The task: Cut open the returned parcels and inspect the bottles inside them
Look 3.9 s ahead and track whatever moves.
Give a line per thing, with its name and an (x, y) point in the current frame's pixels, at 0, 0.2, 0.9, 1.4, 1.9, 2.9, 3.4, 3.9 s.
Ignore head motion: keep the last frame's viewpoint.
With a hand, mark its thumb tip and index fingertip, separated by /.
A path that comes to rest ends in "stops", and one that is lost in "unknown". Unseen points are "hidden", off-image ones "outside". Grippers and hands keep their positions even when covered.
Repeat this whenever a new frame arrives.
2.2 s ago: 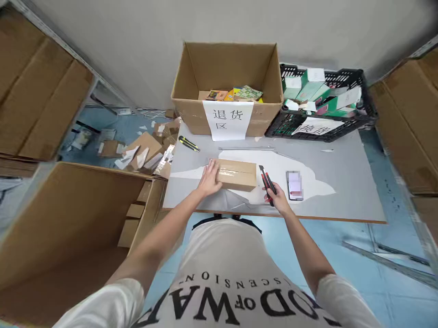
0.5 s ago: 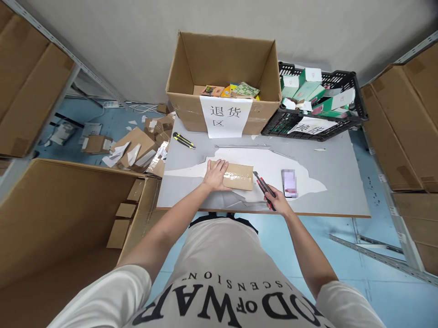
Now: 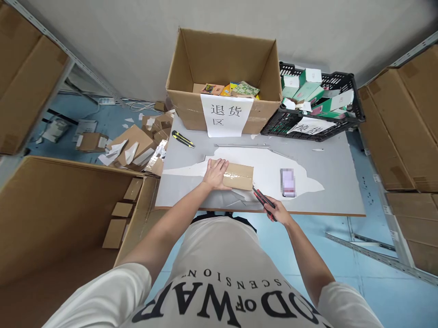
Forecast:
red and black utility knife: (264, 202) (264, 205) (275, 212) (262, 186) (260, 184) (255, 202) stops
left hand: (231, 189)/(229, 162) (231, 189)/(229, 163) (229, 189)/(228, 168) (219, 186)/(221, 173) (219, 186)/(219, 175) (220, 195)/(222, 182) stops
right hand: (265, 203)/(260, 196) (265, 204)/(260, 196) (276, 205)/(274, 196) (257, 187)/(262, 180) (255, 189)/(258, 180) (240, 175)/(238, 167) (244, 154)/(246, 156) (243, 157)/(245, 148)

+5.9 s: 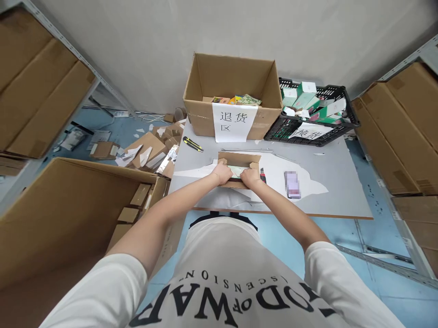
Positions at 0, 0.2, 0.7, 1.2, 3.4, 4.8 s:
left hand: (226, 177)/(225, 178) (225, 179)/(223, 178) (226, 186)/(216, 164) (224, 193)/(214, 167) (197, 159)/(194, 151) (215, 179)/(218, 159)
right hand: (242, 180)/(242, 180) (250, 177)/(252, 178) (247, 190)/(254, 169) (249, 193)/(262, 170) unknown

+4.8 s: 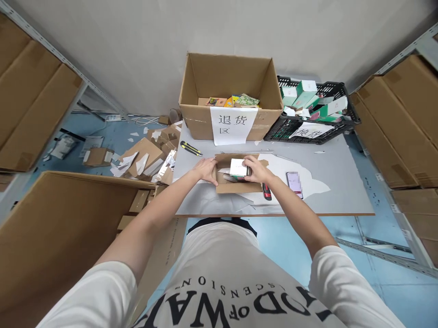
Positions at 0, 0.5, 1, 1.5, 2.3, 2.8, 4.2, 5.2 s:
small brown cardboard parcel: (236, 175) (229, 157) (233, 154) stops
green and white product box: (238, 169) (260, 161) (253, 189) (239, 194) (242, 191) stops
left hand: (218, 186)/(218, 164) (213, 168)/(214, 150) (216, 162)/(213, 148) (235, 207)/(231, 179) (241, 204)/(237, 180) (241, 204)/(232, 177) (240, 200)/(238, 183) (243, 199)/(242, 187)
right hand: (243, 179)/(243, 168) (270, 176)/(274, 163) (262, 199)/(263, 189) (248, 202)/(247, 193) (250, 181)/(250, 181) (250, 180)/(251, 180) (241, 195)/(242, 185) (246, 195)/(246, 186)

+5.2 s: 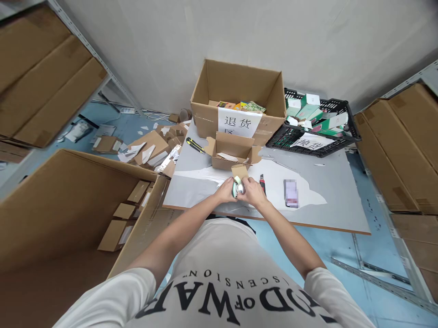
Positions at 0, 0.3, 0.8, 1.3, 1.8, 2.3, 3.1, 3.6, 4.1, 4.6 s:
green and white product box: (237, 188) (237, 187) (236, 186) (235, 184) (234, 185) (237, 184) (248, 182) stops
light green bottle with strap: (239, 187) (240, 186) (239, 186) (242, 182) (244, 180) (254, 174) (260, 183) (261, 185) (260, 188) (255, 175)
left hand: (238, 198)/(239, 186) (239, 200)/(238, 182) (235, 200)/(237, 191) (235, 196)/(236, 178) (235, 196)/(233, 178) (229, 175)/(236, 171) (256, 201)/(251, 180) (245, 191)/(257, 193) (244, 204)/(261, 202) (252, 201)/(244, 180)
right hand: (241, 193)/(242, 185) (241, 193)/(243, 185) (240, 192)/(241, 184) (242, 187)/(243, 180) (252, 180)/(251, 171) (274, 146)/(270, 142) (276, 171)/(282, 158) (276, 167)/(276, 160) (279, 168)/(268, 160) (268, 168)/(278, 155)

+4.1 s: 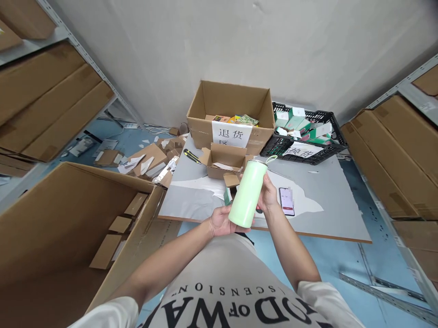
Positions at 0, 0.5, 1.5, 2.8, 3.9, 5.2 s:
light green bottle with strap: (248, 193) (243, 181) (249, 189) (238, 188) (232, 193) (233, 198)
left hand: (233, 209)/(250, 207) (240, 206)/(234, 187) (237, 209)/(237, 198) (236, 205)/(227, 180) stops
right hand: (263, 174)/(255, 167) (253, 174)/(263, 162) (265, 168)/(260, 163) (247, 193)/(245, 180) (235, 200)/(229, 200) (244, 181)/(243, 176)

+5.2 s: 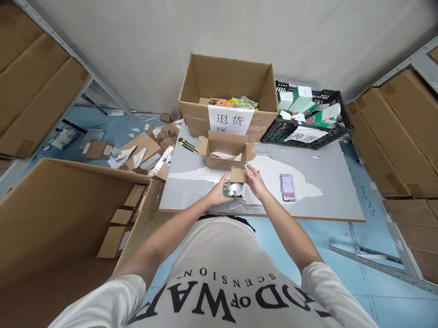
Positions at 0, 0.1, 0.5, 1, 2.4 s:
green and white product box: (234, 188) (235, 187) (232, 186) (232, 186) (341, 89)
left hand: (234, 201)/(228, 172) (234, 200)/(228, 172) (234, 198)/(233, 176) (233, 199)/(234, 177) (227, 179)/(225, 167)
right hand: (247, 172)/(245, 166) (246, 171)/(243, 165) (240, 194)/(234, 185) (238, 197)/(233, 187) (347, 86)/(362, 84)

